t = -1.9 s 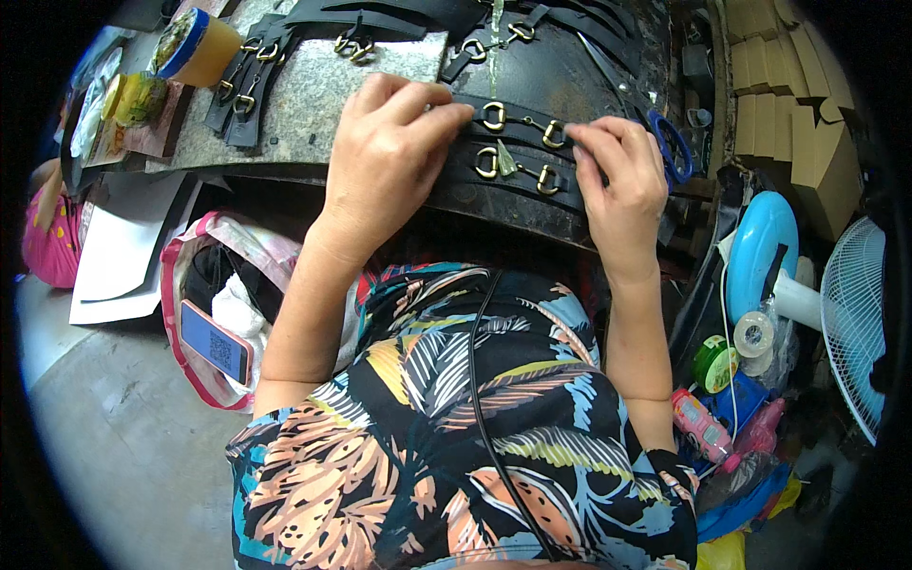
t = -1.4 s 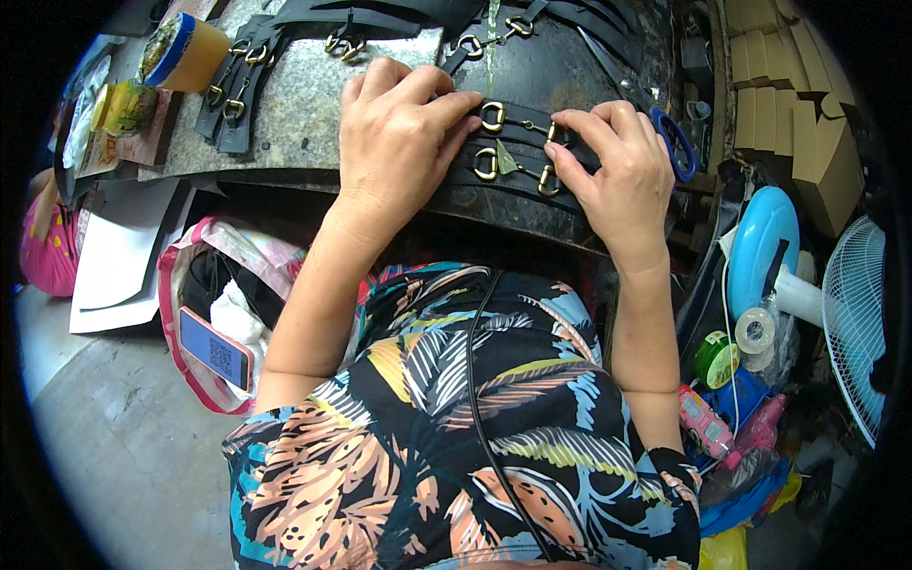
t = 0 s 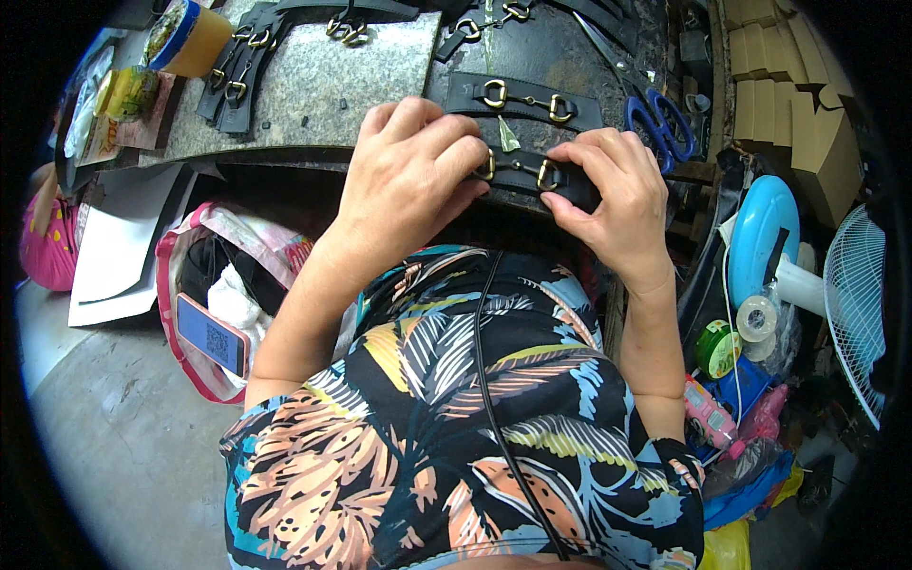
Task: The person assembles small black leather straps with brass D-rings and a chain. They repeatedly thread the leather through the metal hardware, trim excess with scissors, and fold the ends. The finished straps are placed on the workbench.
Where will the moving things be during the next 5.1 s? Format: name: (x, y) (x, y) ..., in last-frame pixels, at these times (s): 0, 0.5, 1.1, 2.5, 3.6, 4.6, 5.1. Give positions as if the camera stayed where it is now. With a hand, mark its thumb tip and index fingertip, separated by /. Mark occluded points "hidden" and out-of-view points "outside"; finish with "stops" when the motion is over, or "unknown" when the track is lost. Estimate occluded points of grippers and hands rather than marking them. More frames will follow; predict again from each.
black leather strap with brass horsebit: (527, 100) (527, 100) (529, 100) (527, 99) (562, 143) (283, 44) (275, 68)
black leather strap with brass horsebit: (517, 167) (528, 143) (529, 144) (529, 144) hidden hidden hidden
left hand: (473, 184)/(476, 154) (485, 155)/(498, 123) (498, 129)/(509, 100) (452, 100)/(475, 59) (521, 170)/(552, 114) (316, 72)/(296, 44) (384, 43)/(370, 20)
right hand: (555, 196)/(564, 159) (560, 175)/(569, 143) (586, 136)/(576, 118) (587, 131)/(586, 96) (597, 159)/(577, 125) (415, 55)/(399, 34) outside

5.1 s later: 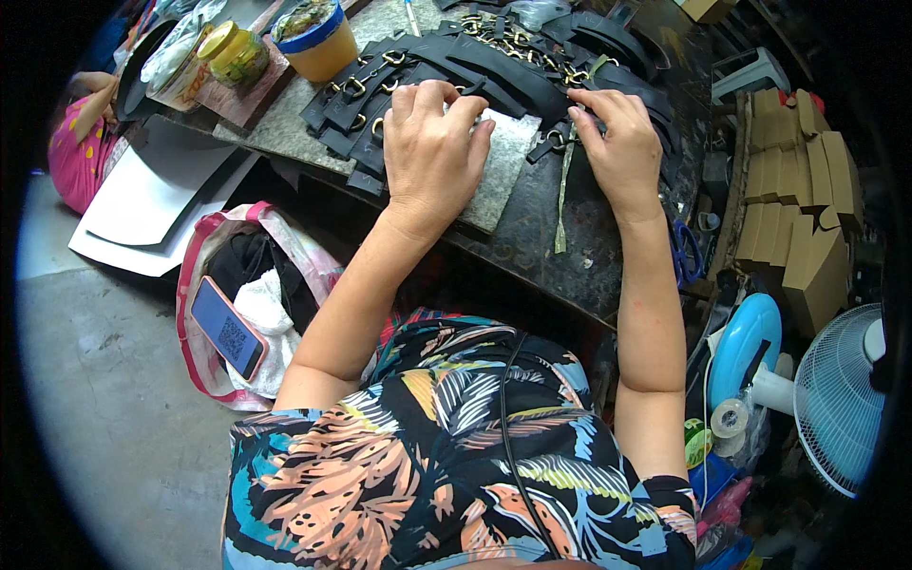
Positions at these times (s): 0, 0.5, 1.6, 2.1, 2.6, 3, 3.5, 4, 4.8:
plain black leather strip: (510, 71) (517, 74) (636, 232) (614, 239) (604, 250) (605, 248) (595, 251) (606, 231) (624, 258)
blue-handled scissors: (681, 242) (681, 242) (681, 242) (681, 242) (681, 242) (681, 242) (681, 242) (663, 217) (613, 356)
left hand: (484, 128)/(481, 104) (509, 134)/(499, 94) (540, 235)/(551, 225) (516, 203)/(528, 182) (522, 215)/(532, 180) (532, 217)/(542, 181) (535, 228)/(545, 192) (554, 211)/(557, 179) (577, 235)/(577, 214)
right hand: (573, 111)/(574, 92) (545, 120)/(557, 75) (652, 210)/(647, 204) (651, 244)/(636, 248) (633, 243)/(628, 245) (642, 238)/(638, 243) (634, 242)/(628, 249) (664, 265)/(682, 243) (586, 411)/(583, 383)

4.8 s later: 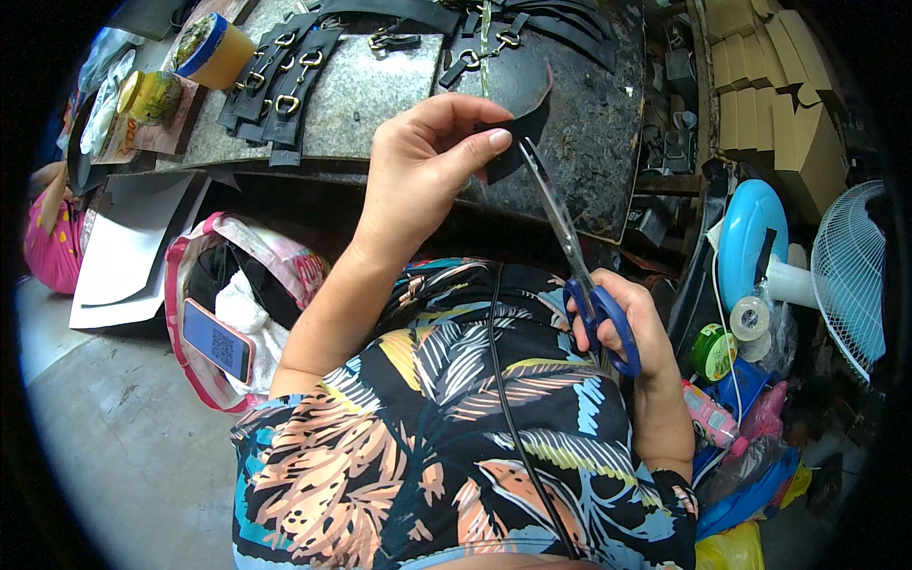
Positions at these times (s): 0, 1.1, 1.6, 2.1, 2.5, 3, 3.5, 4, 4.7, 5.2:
plain black leather strip: (524, 128) (529, 140) (509, 90) (516, 93) (497, 111) (496, 125) (498, 126) (500, 130) (515, 155) (539, 144)
blue-handled scissors: (576, 259) (581, 254) (609, 226) (602, 221) (601, 220) (603, 215) (602, 220) (603, 223) (615, 141) (618, 133)
left hand: (506, 139)/(504, 119) (498, 137)/(499, 126) (498, 121)/(497, 77) (507, 98)/(518, 73) (518, 84)/(522, 80) (525, 92)/(530, 92) (524, 92)/(531, 99) (525, 87)/(539, 99) (494, 152)/(508, 138) (508, 148)/(515, 116)
right hand: (576, 334)/(570, 303) (581, 297)/(583, 294) (639, 257)/(600, 276) (625, 265)/(592, 274) (612, 275)/(598, 274) (627, 277)/(601, 271) (613, 275)/(599, 271) (588, 287)/(599, 267) (627, 174)/(647, 167) (577, 145)/(575, 128)

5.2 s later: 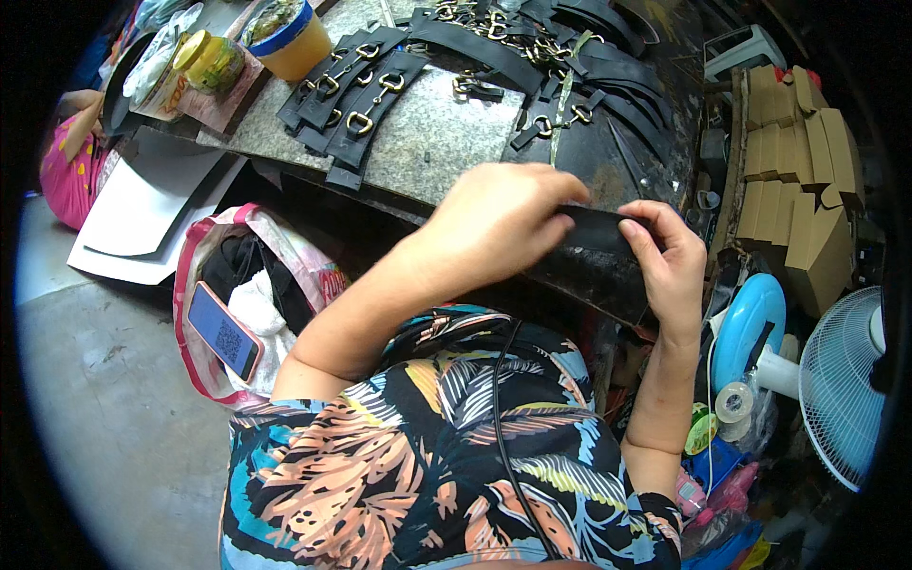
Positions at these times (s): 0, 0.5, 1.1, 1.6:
plain black leather strip: (591, 228) (561, 214) stops
brass horsebit with leather tabs: (475, 88) (475, 88) (487, 100) (517, 106)
left hand: (561, 223)/(574, 194) (468, 110)/(462, 76) (465, 114)/(467, 103) (479, 124)/(481, 107)
right hand: (619, 230)/(620, 213) (543, 129)/(544, 113) (515, 109)/(510, 95) (571, 88)/(565, 86)

